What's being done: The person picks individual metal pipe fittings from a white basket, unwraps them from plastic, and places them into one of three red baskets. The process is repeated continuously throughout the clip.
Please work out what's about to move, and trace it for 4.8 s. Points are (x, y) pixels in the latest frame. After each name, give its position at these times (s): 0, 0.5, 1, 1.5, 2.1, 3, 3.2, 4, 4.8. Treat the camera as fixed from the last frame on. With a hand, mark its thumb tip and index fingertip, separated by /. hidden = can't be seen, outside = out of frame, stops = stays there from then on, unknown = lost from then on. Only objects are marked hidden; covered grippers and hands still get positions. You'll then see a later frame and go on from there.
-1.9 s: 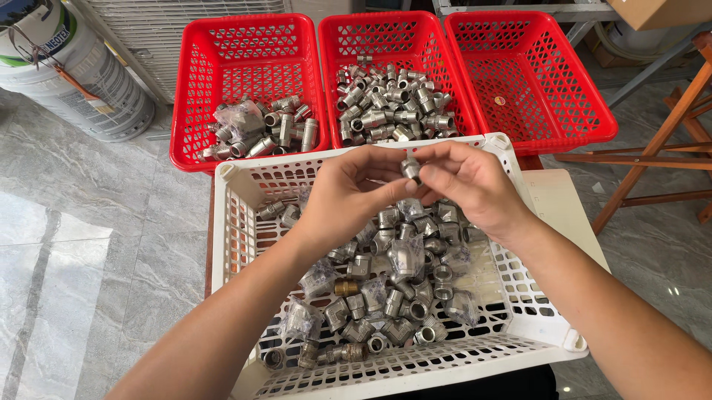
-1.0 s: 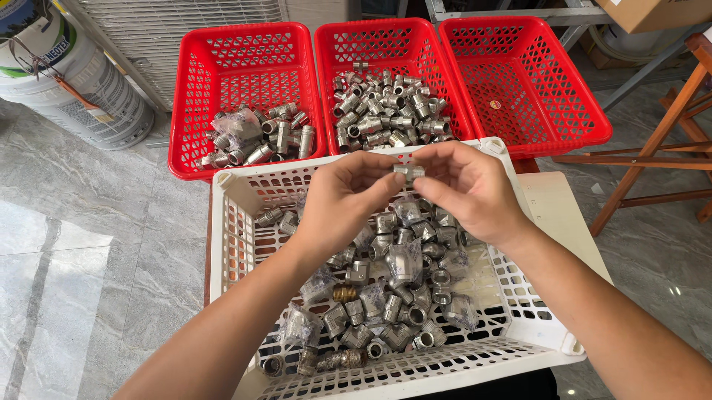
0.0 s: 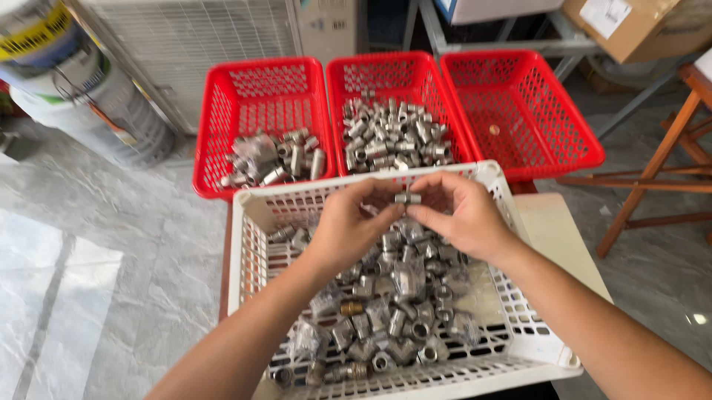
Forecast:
small steel hex nipple: (407, 199) (371, 134) hidden hidden hidden hidden hidden hidden hidden
short steel threaded fitting: (281, 377) (281, 377) (281, 377) (312, 332) (411, 192) stops
left hand: (404, 209)/(400, 189) (360, 146)/(362, 131) (367, 245)/(372, 242) (360, 234)/(360, 230) (406, 204)/(403, 189) (410, 208)/(408, 190) (401, 203)/(401, 193) (409, 205)/(410, 181) (407, 210)/(405, 190)
right hand: (410, 213)/(413, 189) (387, 139)/(378, 125) (310, 355)/(302, 353) (319, 346)/(297, 336) (417, 201)/(415, 187) (417, 206)/(417, 188) (412, 214)/(415, 189) (412, 219)/(416, 175) (416, 214)/(420, 190)

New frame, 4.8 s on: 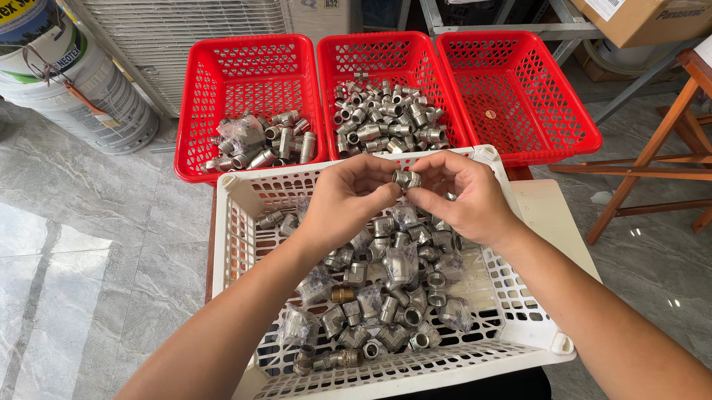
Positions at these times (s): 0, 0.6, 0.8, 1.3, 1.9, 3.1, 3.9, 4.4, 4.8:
short steel threaded fitting: (406, 179) (410, 180) (408, 181) (412, 148) hidden hidden hidden hidden hidden
slender steel hex nipple: (388, 310) (388, 310) (388, 310) (388, 310) (388, 310) (385, 324) (379, 188) (383, 185) (384, 184)
left hand: (399, 193)/(398, 172) (405, 183)/(400, 167) (407, 190)/(403, 171) (404, 161)/(409, 141) (394, 181)/(397, 164) (363, 241)/(360, 241) (373, 199)/(372, 183) (378, 197)/(376, 175) (379, 193)/(379, 174)
right hand: (408, 196)/(413, 172) (405, 196)/(409, 169) (411, 196)/(410, 171) (417, 164)/(421, 140) (414, 138)/(408, 120) (395, 333)/(382, 303) (388, 199)/(384, 184) (390, 196)/(387, 177) (391, 193)/(391, 174)

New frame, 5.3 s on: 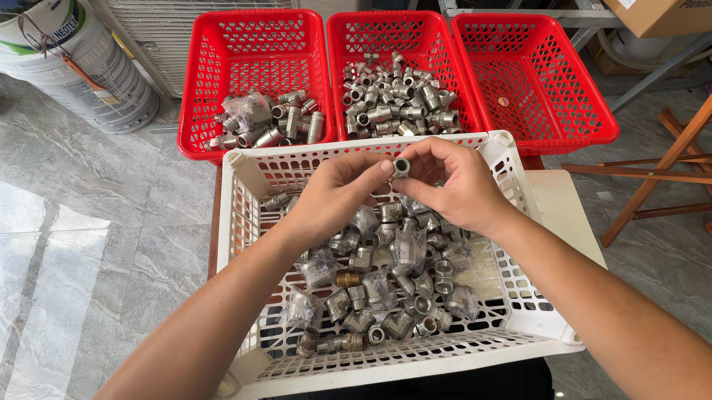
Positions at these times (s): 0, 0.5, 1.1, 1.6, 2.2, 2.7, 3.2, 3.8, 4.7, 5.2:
slender steel hex nipple: (400, 168) (397, 169) (399, 183) (396, 163) (391, 100) hidden hidden hidden hidden hidden
steel hex adapter: (357, 297) (357, 297) (357, 297) (357, 297) (357, 297) (357, 297) hidden hidden (406, 171) (414, 170)
left hand: (393, 165)/(398, 163) (407, 192)/(397, 147) (407, 198)/(401, 169) (394, 173)/(391, 154) (383, 113)/(387, 91) (368, 146)/(377, 140) (346, 261)/(351, 259) (341, 252)/(344, 250) (408, 189)/(402, 164) (411, 180)/(410, 157)
right hand: (394, 186)/(400, 162) (403, 172)/(400, 153) (394, 196)/(412, 153) (403, 178)/(401, 153) (397, 114)/(398, 94) (391, 154)/(395, 150) (373, 318)/(364, 306) (372, 328)/(367, 325) (413, 177)/(408, 164) (418, 179)/(414, 162)

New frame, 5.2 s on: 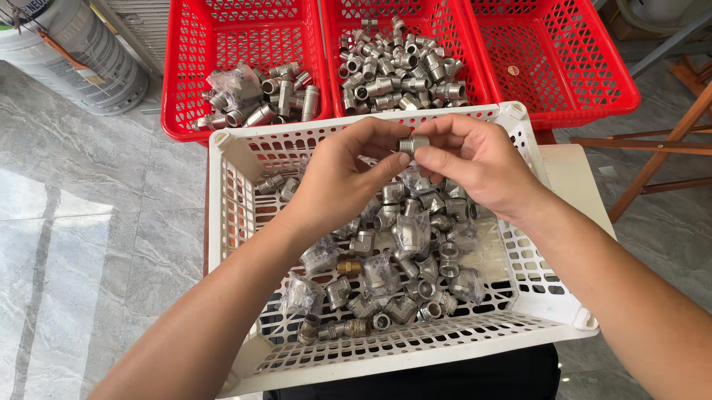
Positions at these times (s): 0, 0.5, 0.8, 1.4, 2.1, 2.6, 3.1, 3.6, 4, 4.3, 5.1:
long steel threaded connector: (269, 184) (269, 184) (269, 184) (269, 184) (269, 184) (269, 184) (269, 184) hidden hidden hidden (325, 172)
left hand: (410, 157)/(409, 131) (408, 150)/(408, 131) (403, 146)/(416, 151) (412, 148)/(411, 125) (410, 153)/(406, 136) (415, 153)/(413, 132) (404, 157)/(410, 130) (374, 82)/(377, 78) (292, 153)/(297, 155) (277, 148)/(285, 140) (296, 143)/(299, 143)
right hand: (419, 155)/(415, 137) (419, 156)/(417, 129) (412, 168)/(417, 140) (416, 167)/(424, 125) (419, 160)/(423, 127) (420, 160)/(418, 130) (411, 159)/(418, 125) (410, 73)/(412, 49) (304, 210)/(301, 201) (283, 200)/(295, 199) (332, 189)/(322, 161)

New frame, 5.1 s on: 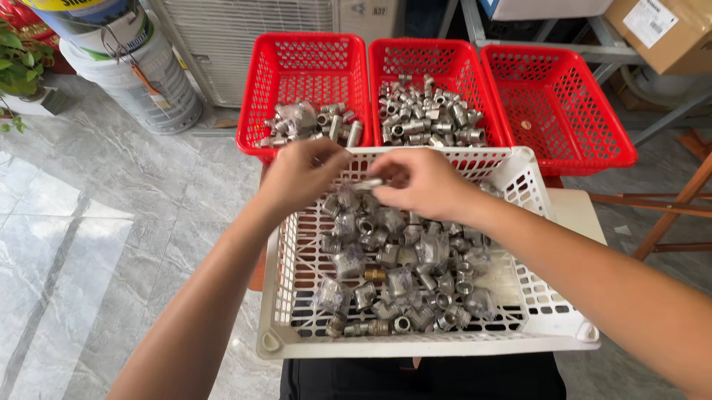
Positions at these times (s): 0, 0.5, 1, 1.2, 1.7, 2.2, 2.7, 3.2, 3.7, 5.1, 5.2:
long steel threaded connector: (368, 183) (450, 147) (447, 150) (446, 149) (448, 155) (457, 155) (451, 161) (451, 157) (456, 171) hidden hidden
left hand: (351, 157)/(350, 159) (444, 163)/(441, 140) (440, 160)/(437, 145) (440, 159)/(438, 147) (442, 169)/(439, 151) (445, 161)/(446, 149) (438, 166)/(440, 155) (448, 185)/(446, 145) (458, 184)/(462, 157) (417, 97)/(420, 79) (418, 114)/(421, 98)
right hand: (374, 196)/(367, 174) (448, 159)/(445, 150) (447, 167)/(448, 150) (448, 166)/(448, 147) (448, 169)/(449, 155) (450, 171)/(455, 150) (444, 179)/(445, 157) (445, 179)/(449, 149) (442, 186)/(451, 153) (443, 101)/(439, 86) (443, 110)/(441, 96)

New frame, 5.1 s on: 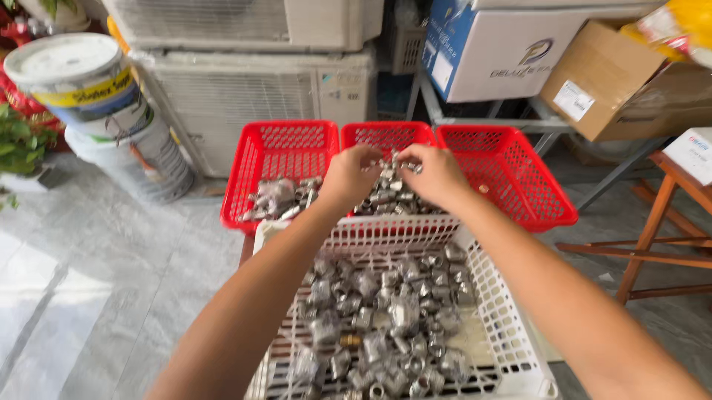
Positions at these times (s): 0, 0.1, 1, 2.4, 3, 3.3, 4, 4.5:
brass threaded fitting: (352, 340) (352, 340) hidden (409, 221) (409, 230) (405, 221) (409, 230) (407, 224)
left hand: (379, 169)/(381, 155) (379, 184)/(382, 170) (342, 256)/(345, 254) (402, 224)/(400, 213) (411, 226)/(410, 219) (412, 235)/(403, 205) (405, 232)/(408, 218) (408, 234)/(404, 211)
right hand: (401, 172)/(397, 160) (402, 179)/(399, 168) (356, 347)/(338, 338) (409, 230)/(412, 213) (403, 241)/(405, 221) (417, 221)/(406, 209) (405, 243)/(412, 211) (411, 226)/(413, 218)

